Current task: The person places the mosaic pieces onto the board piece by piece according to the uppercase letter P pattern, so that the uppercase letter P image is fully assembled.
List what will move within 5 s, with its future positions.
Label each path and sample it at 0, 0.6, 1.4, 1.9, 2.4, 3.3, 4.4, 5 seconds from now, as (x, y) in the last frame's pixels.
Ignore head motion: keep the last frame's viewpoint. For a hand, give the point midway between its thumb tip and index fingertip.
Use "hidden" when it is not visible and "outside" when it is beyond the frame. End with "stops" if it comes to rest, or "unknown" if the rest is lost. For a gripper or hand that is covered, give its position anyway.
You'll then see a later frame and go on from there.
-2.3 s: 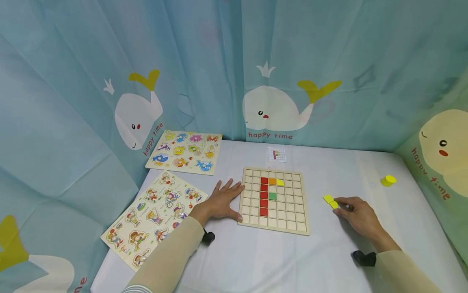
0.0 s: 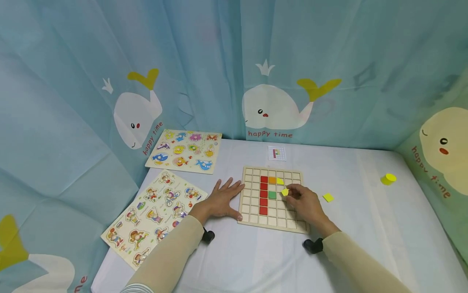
right hand: (296, 193) (292, 196) (292, 196) (293, 192) (306, 186) (337, 198) (342, 198) (339, 192)

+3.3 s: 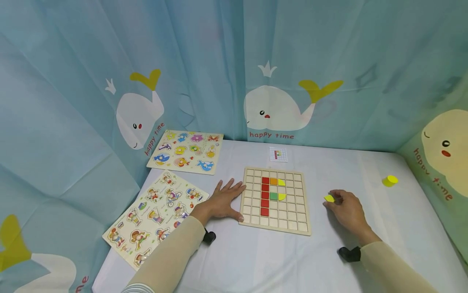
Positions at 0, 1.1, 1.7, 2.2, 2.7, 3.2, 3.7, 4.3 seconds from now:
yellow mosaic tile: (329, 198) (330, 197) (328, 192) (313, 184) (292, 181) (283, 187) stops
right hand: (339, 199) (344, 199) (341, 194) (326, 185) (304, 181) (295, 186) stops

